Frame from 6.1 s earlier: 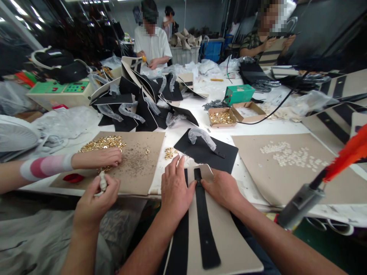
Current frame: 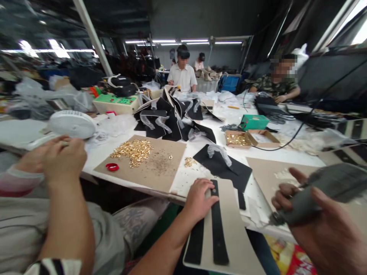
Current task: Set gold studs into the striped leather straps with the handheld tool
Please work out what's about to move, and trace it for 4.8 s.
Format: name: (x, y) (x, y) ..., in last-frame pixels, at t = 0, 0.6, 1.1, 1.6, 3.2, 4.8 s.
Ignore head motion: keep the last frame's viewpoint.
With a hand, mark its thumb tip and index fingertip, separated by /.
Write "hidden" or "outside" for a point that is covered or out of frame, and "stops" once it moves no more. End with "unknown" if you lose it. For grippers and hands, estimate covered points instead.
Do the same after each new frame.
gray electric screwdriver: hidden (236, 162) (237, 164) (224, 163) (314, 231) (314, 231)
beige and black striped leather panel: (219, 225) (221, 224) (220, 224) (219, 228) (246, 212) hidden
left hand: (217, 200)/(217, 190) (219, 198)/(218, 190) (219, 198)/(219, 191) (218, 195)/(217, 189) (221, 231)/(207, 212) unknown

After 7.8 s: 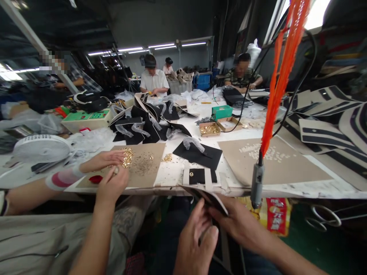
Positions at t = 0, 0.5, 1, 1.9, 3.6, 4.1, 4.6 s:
beige and black striped leather panel: (211, 214) (207, 218) (198, 201) (195, 198) hidden (194, 188) (195, 203)
left hand: (203, 220)/(198, 207) (202, 197)/(200, 193) (179, 165)/(185, 177) (188, 175)/(187, 168) unknown
right hand: (210, 212)/(201, 199) (205, 195)/(204, 198) (194, 171)/(196, 175) (195, 172)/(196, 173) (266, 156)/(263, 156) unknown

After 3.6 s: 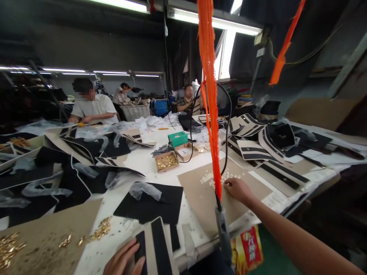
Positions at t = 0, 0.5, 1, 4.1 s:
gray electric screwdriver: (224, 233) (224, 233) (228, 252) (130, 230)

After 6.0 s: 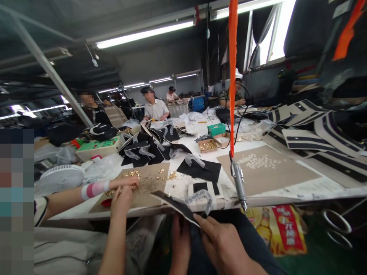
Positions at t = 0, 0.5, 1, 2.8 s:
beige and black striped leather panel: (181, 210) (216, 197) (336, 148) hidden
beige and black striped leather panel: (199, 169) (199, 169) (199, 169) (210, 235)
right hand: (207, 234)/(192, 215) (255, 231)/(239, 210) outside/(356, 146) unknown

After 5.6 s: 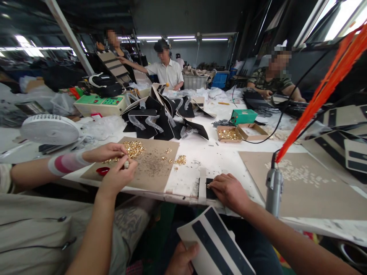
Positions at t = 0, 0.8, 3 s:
gray electric screwdriver: (274, 191) (274, 191) (336, 198)
beige and black striped leather panel: (213, 244) (214, 246) (242, 264)
small gold stud: (208, 186) (207, 185) (220, 186)
left hand: (132, 163)/(127, 161) (120, 156)/(124, 159) (235, 222)/(228, 212)
right hand: (213, 186)/(209, 189) (211, 185)/(209, 189) (309, 205)/(292, 190)

